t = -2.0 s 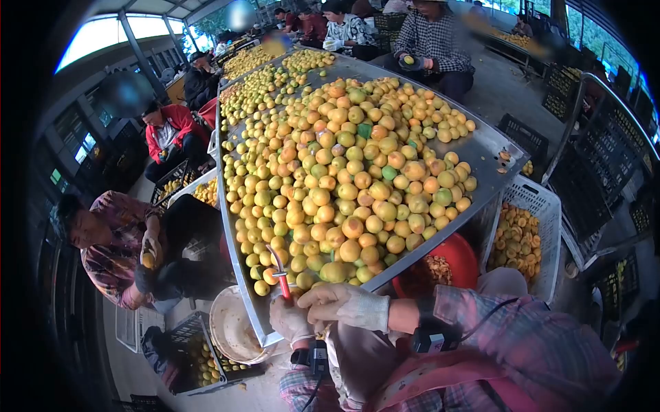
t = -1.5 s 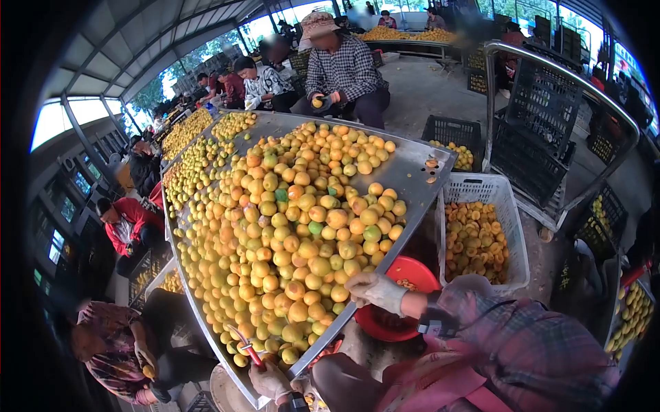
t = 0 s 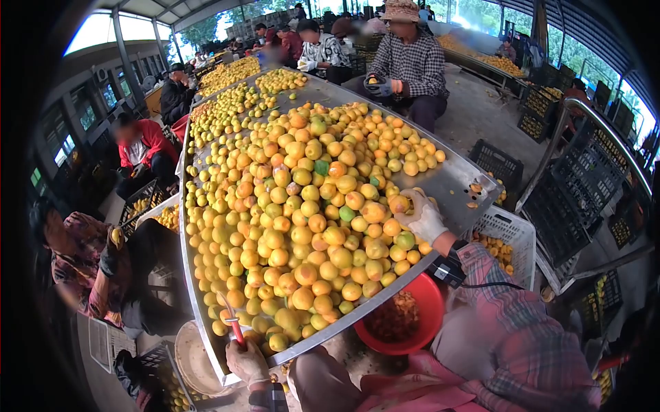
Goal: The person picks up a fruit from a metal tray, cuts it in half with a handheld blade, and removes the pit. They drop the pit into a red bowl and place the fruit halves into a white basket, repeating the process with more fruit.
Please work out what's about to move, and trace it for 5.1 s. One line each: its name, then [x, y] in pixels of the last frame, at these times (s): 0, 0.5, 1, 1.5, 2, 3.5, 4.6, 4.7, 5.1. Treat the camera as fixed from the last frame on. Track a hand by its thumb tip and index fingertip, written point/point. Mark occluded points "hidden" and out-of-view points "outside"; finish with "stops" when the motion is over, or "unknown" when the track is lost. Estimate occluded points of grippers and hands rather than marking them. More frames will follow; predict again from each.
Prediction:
orange apricot: [399, 204] [377, 261] [374, 271] hidden hidden hidden hidden hidden hidden
yellow-orange apricot: hidden hidden hidden [406, 240] [412, 270] hidden hidden hidden hidden
small green apricot: [346, 213] [346, 213] [346, 213] [346, 213] [346, 213] [346, 213] [344, 221] [352, 231] [370, 248]
right hand: [398, 214]/[405, 194] [378, 271]/[373, 255] [362, 280]/[368, 258] [403, 248]/[407, 233] [423, 273]/[413, 264] [399, 226]/[391, 219] [351, 225]/[345, 209] [361, 233]/[349, 223] [387, 237]/[362, 242]

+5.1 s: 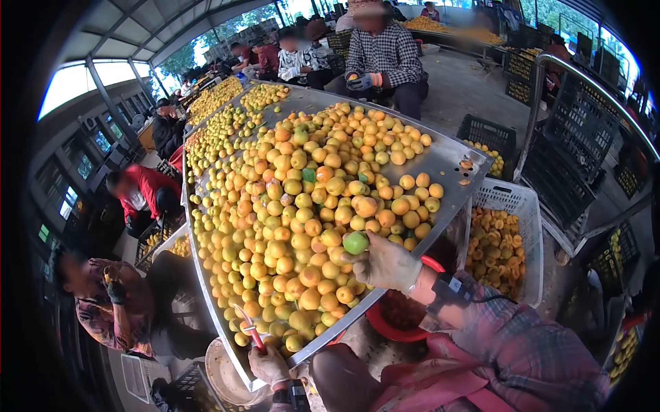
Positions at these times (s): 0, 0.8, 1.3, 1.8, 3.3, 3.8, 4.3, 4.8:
small green apricot: [356, 243] [333, 281] [347, 292] [376, 291] hidden hidden hidden hidden
right hand: [371, 230]/[348, 239] [341, 295]/[327, 263] [347, 305]/[342, 273] [387, 277]/[372, 288] [326, 214]/[323, 214] [326, 210]/[324, 207] [321, 208]/[323, 206] [320, 211]/[323, 207]

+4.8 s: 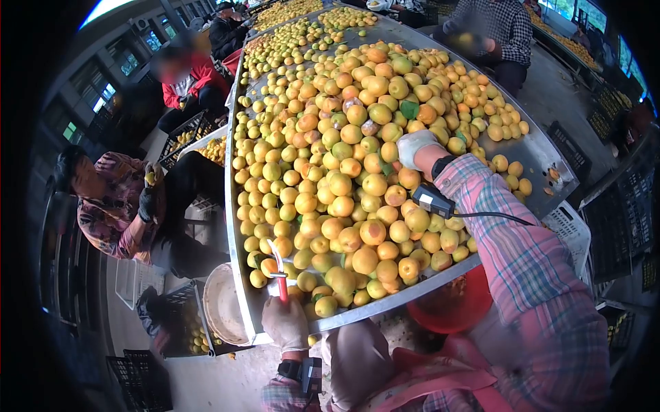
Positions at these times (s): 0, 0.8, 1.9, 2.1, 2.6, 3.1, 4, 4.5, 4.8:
small green apricot: hidden hidden [352, 329] [342, 350] [312, 407] [366, 389] hidden hidden hidden
right hand: [405, 157]/[408, 152] [411, 169]/[410, 162] [376, 315]/[335, 317] [358, 329]/[325, 344] outside/[300, 384] [363, 398]/[360, 383] [334, 401]/[309, 381] [467, 321]/[457, 312] [482, 330]/[471, 322]

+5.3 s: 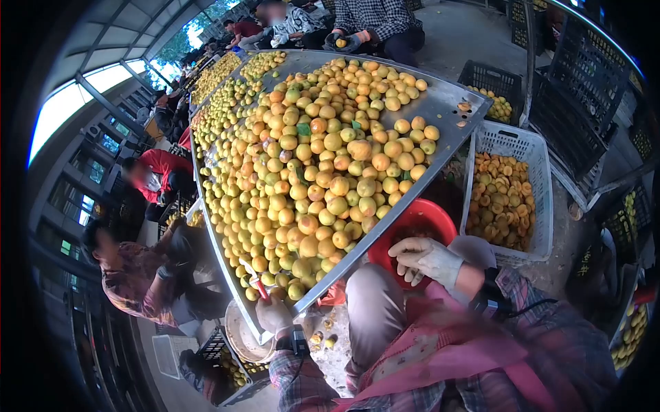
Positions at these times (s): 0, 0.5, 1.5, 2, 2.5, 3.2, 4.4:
green leaf: hidden [289, 176] [286, 235] [326, 316] [334, 340] stops
large yellow-green apricot: hidden [293, 269] [293, 269] [293, 269] [291, 273] [288, 278] [270, 315]
yellow-green apricot: hidden [296, 291] [296, 291] [296, 291] [296, 291] [291, 294] [283, 329]
right hand: [398, 256]/[392, 257] [294, 185]/[303, 175] [282, 237]/[286, 235] [317, 314]/[303, 309] [294, 285]/[276, 268] [296, 302]/[285, 288] [271, 300]/[268, 321]

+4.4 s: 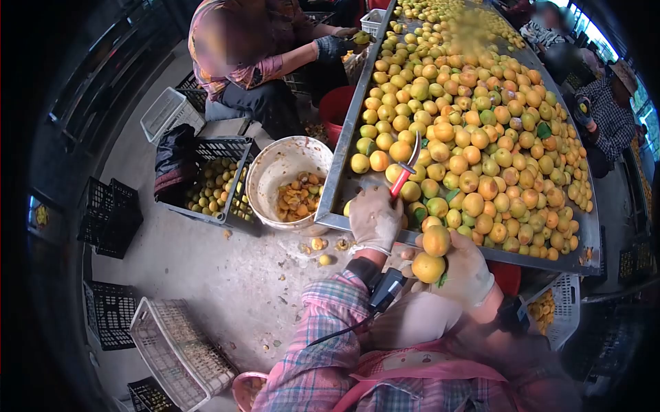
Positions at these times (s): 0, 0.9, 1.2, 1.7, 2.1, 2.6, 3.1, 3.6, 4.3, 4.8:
large yellow-green apricot: [436, 241] [268, 138] hidden hidden hidden hidden hidden hidden hidden hidden
yellow-green apricot: [428, 267] [258, 157] hidden hidden hidden hidden hidden hidden hidden hidden
greenish apricot: hidden [451, 205] [451, 205] [439, 205] [434, 202] [440, 210] [264, 94] hidden hidden hidden
oval yellow apricot: hidden hidden hidden hidden hidden hidden hidden hidden [496, 182] [510, 197]
right hand: [457, 230]/[419, 241] [507, 138]/[486, 127] [456, 194]/[448, 189] [434, 200]/[440, 185] [427, 205]/[444, 181] [434, 217]/[445, 205] [412, 101]/[401, 68] [466, 206]/[463, 196] [494, 188]/[490, 178] [502, 208]/[512, 177]

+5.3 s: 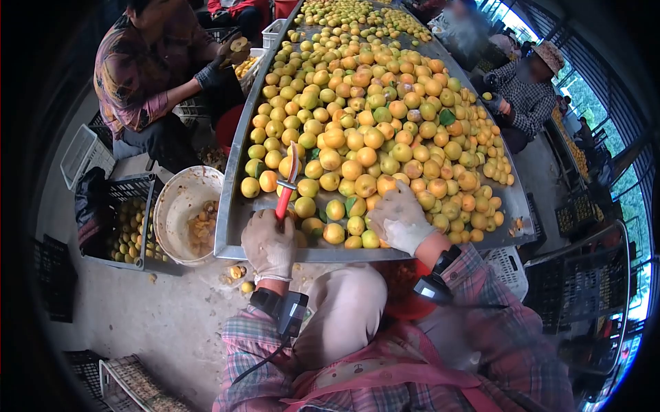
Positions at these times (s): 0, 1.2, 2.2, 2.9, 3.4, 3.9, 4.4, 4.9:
red-handled curved knife: [288, 186] [287, 187] [290, 186] [290, 186] [299, 163] [288, 191] [290, 193] [292, 195]
pale yellow-green apricot: hidden hidden [349, 211] [336, 217] [173, 216] [116, 172] hidden hidden
left hand: [287, 218]/[276, 219] [286, 218]/[276, 221] [287, 219]/[275, 220] [288, 221]/[275, 221] [296, 217]/[296, 218] [294, 218]/[282, 219] [296, 219]/[283, 217] [293, 217]/[282, 223]
right hand: [375, 222]/[376, 220] [360, 226]/[362, 219] [352, 219]/[343, 193] [341, 207]/[334, 204] [210, 253]/[194, 186] [336, 243]/[330, 231] [365, 214]/[360, 203] [418, 126]/[415, 121]

